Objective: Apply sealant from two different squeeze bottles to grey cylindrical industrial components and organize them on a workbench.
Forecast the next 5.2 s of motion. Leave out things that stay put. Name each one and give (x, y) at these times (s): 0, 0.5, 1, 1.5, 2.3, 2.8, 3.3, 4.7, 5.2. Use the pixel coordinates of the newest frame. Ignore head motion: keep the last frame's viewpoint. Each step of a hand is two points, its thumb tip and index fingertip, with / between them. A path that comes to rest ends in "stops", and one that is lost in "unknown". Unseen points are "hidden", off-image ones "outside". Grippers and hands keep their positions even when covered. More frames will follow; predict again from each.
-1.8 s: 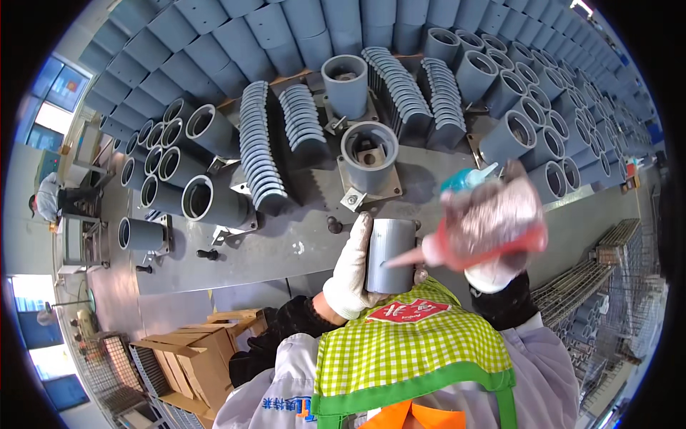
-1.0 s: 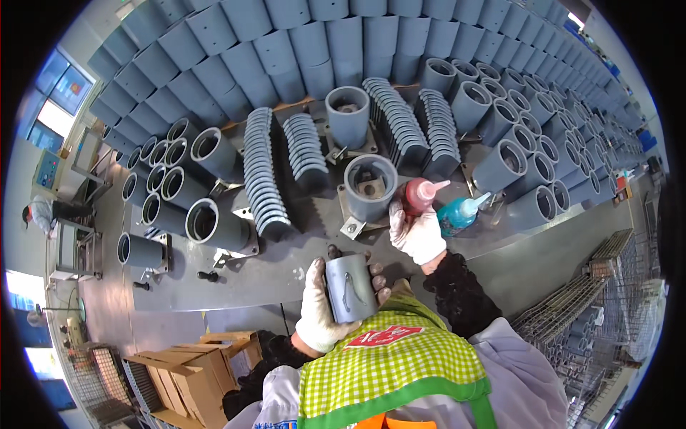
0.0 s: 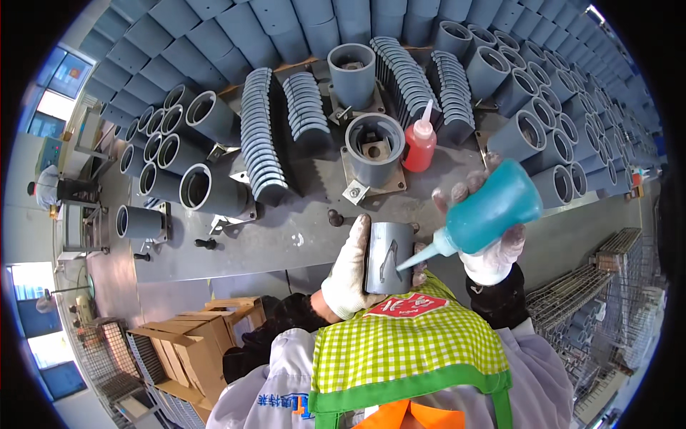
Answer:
teal squeeze bottle: (488, 212) (469, 212) (468, 187) (461, 175) stops
curved grey segment: (389, 257) (389, 265) (375, 258) (379, 239) (376, 245) (374, 247) (371, 249) (311, 217) (271, 133)
curved grey segment: hidden hidden hidden hidden (387, 243) (377, 249) (368, 254) (296, 186) (356, 57)
left hand: (357, 214)/(413, 230) (362, 219)/(416, 238) (344, 216)/(395, 223) (339, 202)/(394, 206) (352, 203)/(389, 199) (348, 205)/(385, 200) (340, 207)/(384, 206) (283, 179)/(326, 177) (282, 164)/(295, 108)
right hand: (531, 230)/(486, 151) (519, 253)/(464, 161) (484, 172)/(453, 171) (386, 297)/(400, 200) (391, 287)/(370, 210) (392, 285)/(358, 210) (377, 291)/(350, 214) (324, 237)/(282, 132) (359, 31)/(350, 38)

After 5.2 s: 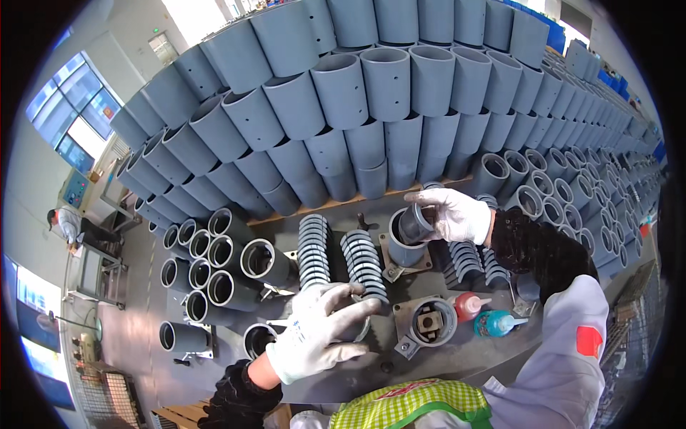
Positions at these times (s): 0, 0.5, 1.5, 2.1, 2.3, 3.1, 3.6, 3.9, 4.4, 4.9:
curved grey segment: (352, 325) (388, 225) hidden hidden hidden hidden hidden hidden hidden hidden
grey hollow cylinder: (268, 264) (268, 264) (268, 264) (268, 264) (268, 264) (268, 264) (259, 256) (297, 263) (362, 339) (295, 350)
grey hollow cylinder: (260, 341) (260, 341) (260, 341) (260, 341) (260, 341) (273, 343) (278, 346) (277, 343) (214, 352) (207, 337)
left hand: (364, 354)/(373, 301) (394, 243)/(359, 185) (381, 224)/(371, 219) (260, 360)/(252, 339) (278, 381)/(276, 367) (293, 371)/(285, 317) (292, 369)/(291, 322) (294, 370)/(284, 318) (240, 377)/(204, 325) (235, 377)/(213, 349)
right hand: (419, 193)/(410, 199) (399, 205)/(392, 202) (420, 254)/(399, 202) (365, 218)/(372, 199) (274, 223)/(274, 211) (274, 237)/(291, 232) (284, 252)/(292, 252) (339, 267)/(341, 255) (398, 341)/(386, 358) (321, 335)/(315, 341)

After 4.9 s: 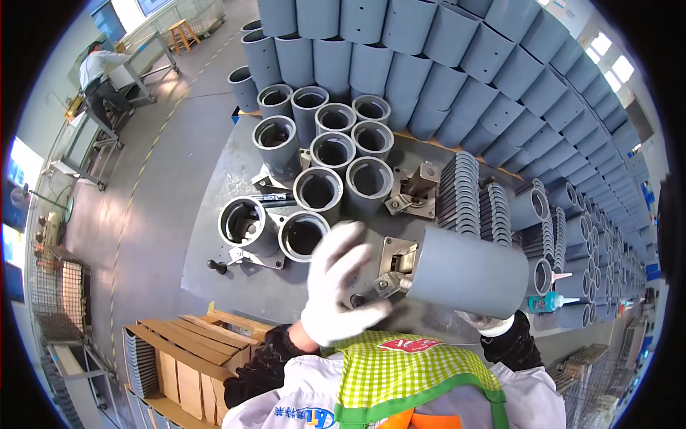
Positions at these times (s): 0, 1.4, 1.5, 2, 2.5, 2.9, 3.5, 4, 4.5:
grey hollow cylinder: (467, 272) (357, 231) stops
small metal spacer bars: hidden (362, 292) (383, 303) (431, 347) (455, 325) (470, 322) (474, 321) (481, 312) (459, 322)
left hand: (380, 302)/(366, 255) (343, 311)/(349, 285) (367, 315)/(367, 292) (426, 357)/(427, 332) (452, 339)/(443, 332) (469, 334)/(461, 327) (469, 333)/(467, 322) (478, 328)/(477, 319) (464, 342)/(462, 322)
right hand: (483, 263)/(467, 269) (397, 292)/(388, 277) (397, 312)/(390, 294) (439, 333)/(430, 328) (533, 331)/(542, 323) (536, 333)/(542, 313) (543, 333)/(548, 311) (535, 344)/(539, 334) (474, 347)/(485, 337)

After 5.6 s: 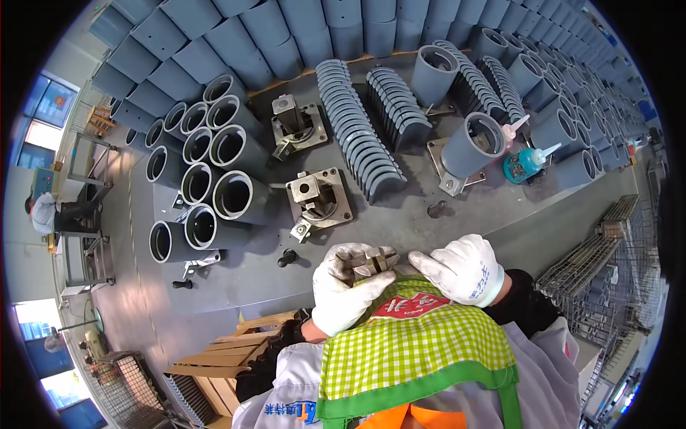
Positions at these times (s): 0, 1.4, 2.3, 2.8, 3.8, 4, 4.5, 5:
small metal spacer bars: (374, 264) (357, 250) (352, 245) (345, 256) (380, 256) (387, 264) (405, 286) (403, 290)
thin metal scraper blade: (404, 268) (390, 261) (382, 257) (424, 219) (422, 229) (410, 247) (394, 276) (392, 274)
left hand: (388, 277)/(369, 252) (376, 273)/(367, 243) (371, 265)/(365, 240) (374, 284)/(358, 263) (388, 277)/(370, 237) (394, 284)/(381, 222) (389, 292)/(375, 238) (388, 303)/(366, 243)
right hand: (431, 272)/(412, 256) (414, 267)/(395, 249) (403, 261)/(390, 242) (421, 240)/(418, 219) (419, 249)/(407, 222) (406, 263)/(403, 236) (419, 271)/(403, 253) (415, 274)/(400, 258)

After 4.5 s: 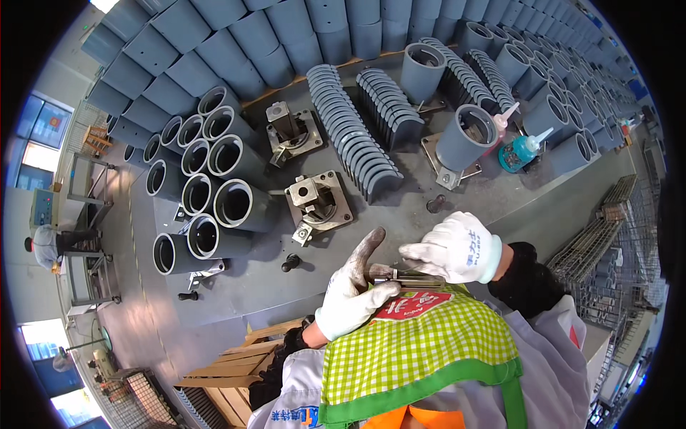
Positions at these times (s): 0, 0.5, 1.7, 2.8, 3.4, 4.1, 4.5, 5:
small metal spacer bars: (409, 281) (408, 286) (384, 285) (277, 187) hidden hidden hidden hidden
left hand: (394, 288)/(377, 236) (394, 299)/(368, 241) (369, 298)/(347, 248) (311, 241)/(286, 203) (293, 234)/(283, 212) (311, 236)/(294, 206) (317, 232)/(297, 196) (335, 229)/(297, 192)
right hand: (423, 266)/(406, 248) (419, 270)/(403, 254) (451, 230)/(436, 206) (324, 183)/(300, 177) (292, 125)/(275, 125) (318, 125)/(312, 117) (317, 124)/(322, 121) (315, 133)/(322, 130)

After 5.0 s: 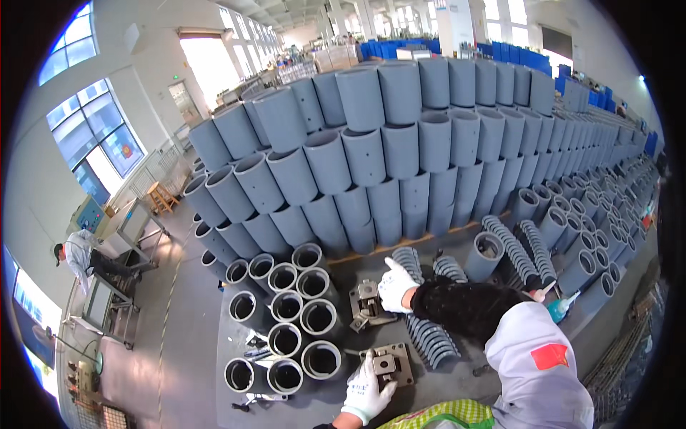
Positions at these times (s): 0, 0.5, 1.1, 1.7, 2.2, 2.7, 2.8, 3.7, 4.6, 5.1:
grey hollow cylinder: (400, 93) (400, 93) (411, 153) (369, 272) (365, 288) (370, 290) (371, 290) hidden (368, 290) (368, 290)
grey hollow cylinder: (361, 99) (361, 99) (361, 99) (361, 99) (361, 99) (361, 99) (361, 99) (381, 301) (383, 361) (385, 361)
left hand: (393, 384)/(367, 353) (388, 388)/(366, 361) (376, 382)/(366, 342) (382, 298)/(344, 240) (365, 310)/(364, 259) (374, 310)/(360, 263) (375, 311)/(360, 264) (399, 345)/(342, 292) (395, 382)/(366, 327) (392, 381)/(364, 330)
right hand: (387, 302)/(391, 299) (391, 82)/(389, 57) (421, 191)/(421, 178) (397, 281)/(379, 248) (382, 304)/(368, 298) (373, 235)/(360, 218) (369, 145)/(355, 121) (423, 316)/(421, 300) (402, 374)/(393, 366) (396, 380)/(389, 369)

